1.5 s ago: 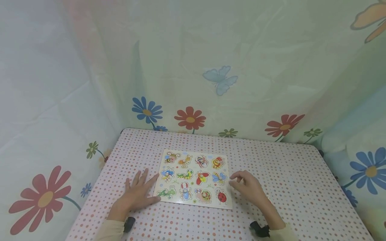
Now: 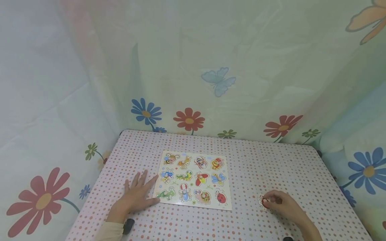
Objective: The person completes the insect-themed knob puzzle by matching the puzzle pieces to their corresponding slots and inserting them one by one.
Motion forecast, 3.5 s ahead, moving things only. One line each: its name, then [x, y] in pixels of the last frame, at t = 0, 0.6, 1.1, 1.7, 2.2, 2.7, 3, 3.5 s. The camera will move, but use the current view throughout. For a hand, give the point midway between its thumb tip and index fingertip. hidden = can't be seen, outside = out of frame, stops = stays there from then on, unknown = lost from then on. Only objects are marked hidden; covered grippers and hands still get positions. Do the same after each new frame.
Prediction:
red ladybug puzzle piece: [265, 202] [264, 202] [256, 197] [237, 195] [224, 191] [219, 194] stops
right hand: [271, 200] [269, 200] [263, 197] [244, 193] [232, 192] [227, 194] stops

